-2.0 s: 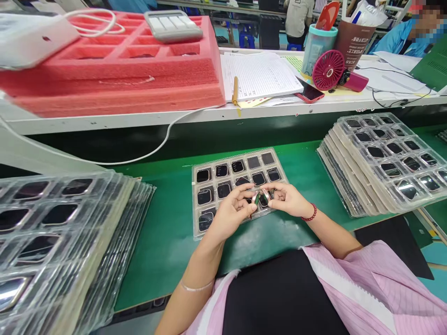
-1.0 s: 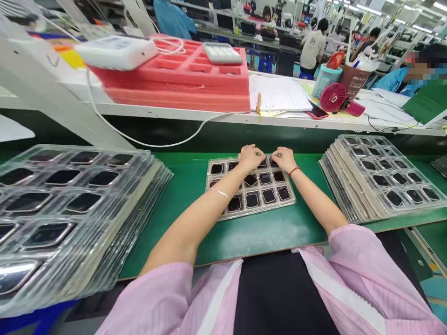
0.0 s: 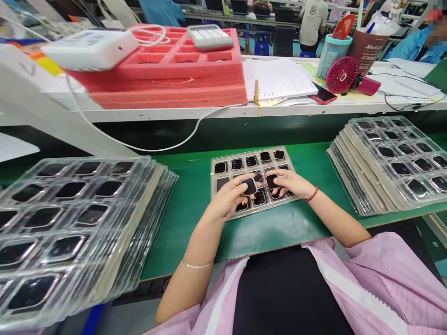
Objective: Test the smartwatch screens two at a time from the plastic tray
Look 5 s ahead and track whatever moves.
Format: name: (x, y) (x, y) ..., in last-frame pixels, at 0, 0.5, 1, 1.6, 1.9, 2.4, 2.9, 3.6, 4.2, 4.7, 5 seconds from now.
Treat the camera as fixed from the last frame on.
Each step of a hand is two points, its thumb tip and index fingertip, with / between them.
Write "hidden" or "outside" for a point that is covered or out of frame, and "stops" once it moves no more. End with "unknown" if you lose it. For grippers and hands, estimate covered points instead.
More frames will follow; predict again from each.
square smartwatch with black screen: (249, 186) (261, 189) (261, 191) stops
square smartwatch with black screen: (272, 181) (277, 183) (277, 186) (278, 186) (278, 186) (278, 187) (281, 185) (278, 186) (280, 187) (278, 184) (279, 189)
left hand: (252, 184)/(254, 177) (262, 191)/(264, 180) (265, 190)/(265, 185) (265, 192)/(264, 185) (264, 192)/(264, 185) (265, 193)/(264, 186) (264, 191)/(264, 186) (264, 194)/(262, 186) (264, 190)/(265, 183) (265, 196)/(264, 183) (264, 192)/(265, 187)
right hand: (270, 183)/(265, 176) (279, 187)/(270, 176) (275, 186)/(270, 182) (275, 190)/(270, 184) (275, 190)/(271, 184) (276, 190)/(271, 186) (277, 188)/(273, 183) (278, 194)/(271, 182) (277, 191)/(271, 182) (277, 194)/(271, 182) (277, 192)/(271, 188)

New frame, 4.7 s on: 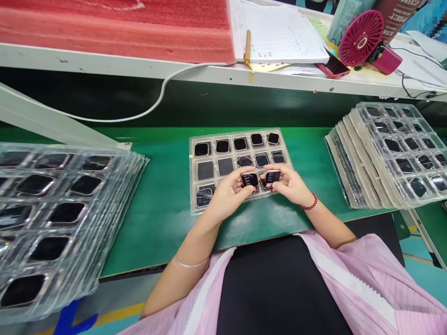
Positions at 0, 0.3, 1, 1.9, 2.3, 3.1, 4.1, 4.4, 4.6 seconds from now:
left hand: (256, 186)/(255, 171) (255, 182)/(257, 175) (255, 184)/(257, 176) (256, 187)/(253, 173) (255, 186)/(253, 173) (255, 187)/(254, 170) (255, 181)/(255, 181) (255, 184)/(255, 173) (256, 186)/(254, 176)

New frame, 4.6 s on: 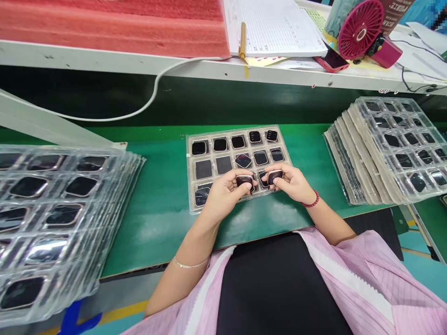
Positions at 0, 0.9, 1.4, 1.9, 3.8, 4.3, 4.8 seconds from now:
left hand: (256, 185)/(253, 174) (254, 183)/(252, 182) (246, 174)/(246, 172) (253, 181)/(250, 170) unknown
right hand: (271, 182)/(264, 171) (266, 185)/(262, 180) (277, 171)/(262, 171) (264, 185)/(261, 172) (264, 178)/(257, 171) (271, 180)/(262, 177) (269, 181)/(261, 163)

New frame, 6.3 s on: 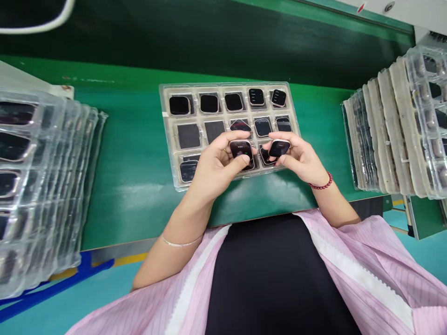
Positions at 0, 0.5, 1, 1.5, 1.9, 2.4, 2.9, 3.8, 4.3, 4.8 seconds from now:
square smartwatch with black screen: (241, 151) (245, 151) (247, 150) (224, 132) (241, 148) (249, 160) (250, 161) (235, 143) (207, 138) (185, 134)
square smartwatch with black screen: (279, 148) (279, 150) (284, 148) (288, 133) (274, 146) (271, 155) (269, 158) (264, 141) (253, 136) (214, 130)
left hand: (254, 156)/(249, 138) (257, 163)/(253, 137) (258, 164)/(250, 132) (207, 123)/(245, 138) (244, 154)/(245, 128) (252, 159)/(248, 140) (252, 163)/(249, 146) (244, 153)/(240, 131) (217, 135)/(217, 127) (181, 126)/(178, 110)
right hand: (276, 155)/(268, 137) (275, 159)/(267, 138) (276, 162)/(272, 128) (294, 126)/(265, 139) (279, 152)/(267, 127) (274, 161)/(259, 138) (269, 168)/(257, 143) (265, 149)/(255, 125) (248, 135)/(243, 125) (223, 128)/(203, 117)

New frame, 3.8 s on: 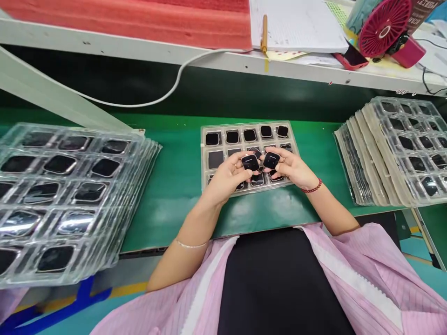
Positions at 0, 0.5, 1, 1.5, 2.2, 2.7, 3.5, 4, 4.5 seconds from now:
square smartwatch with black screen: (250, 163) (231, 161) (214, 158) stops
square smartwatch with black screen: (271, 161) (262, 158) (233, 155) stops
square smartwatch with black screen: (254, 153) (254, 153) (254, 153) (254, 153) (254, 154) (249, 160) (254, 161) (254, 169) (253, 168)
square smartwatch with black screen: (270, 152) (270, 152) (270, 152) (270, 152) (271, 152) (280, 155) (274, 162) (279, 166) (277, 165)
left hand: (257, 170)/(254, 155) (237, 158)/(237, 153) (212, 153)/(210, 142) (214, 155)/(217, 148) (256, 155)/(252, 148) (253, 160)/(257, 149) (256, 171)/(258, 153) (257, 165)/(260, 161) (260, 168)/(259, 162)
right hand: (271, 167)/(264, 151) (259, 158)/(255, 151) (241, 153)/(227, 146) (254, 149)/(243, 147) (271, 151)/(275, 146) (282, 153)/(276, 146) (275, 167)/(268, 154) (276, 161)/(270, 160) (272, 167)/(268, 160)

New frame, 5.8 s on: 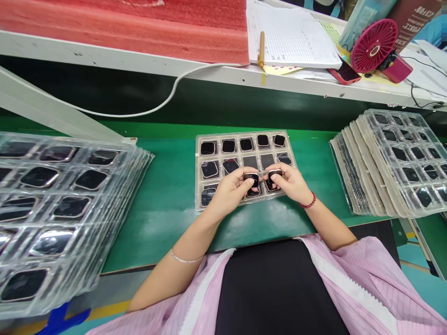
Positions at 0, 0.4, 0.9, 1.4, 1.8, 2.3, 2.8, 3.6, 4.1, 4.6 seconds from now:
left hand: (258, 180)/(258, 173) (253, 182)/(256, 170) (257, 186)/(255, 167) (252, 173)/(256, 170) (253, 184)/(253, 166) (255, 180)/(257, 173) (254, 180)/(256, 173) (255, 183)/(255, 170) stops

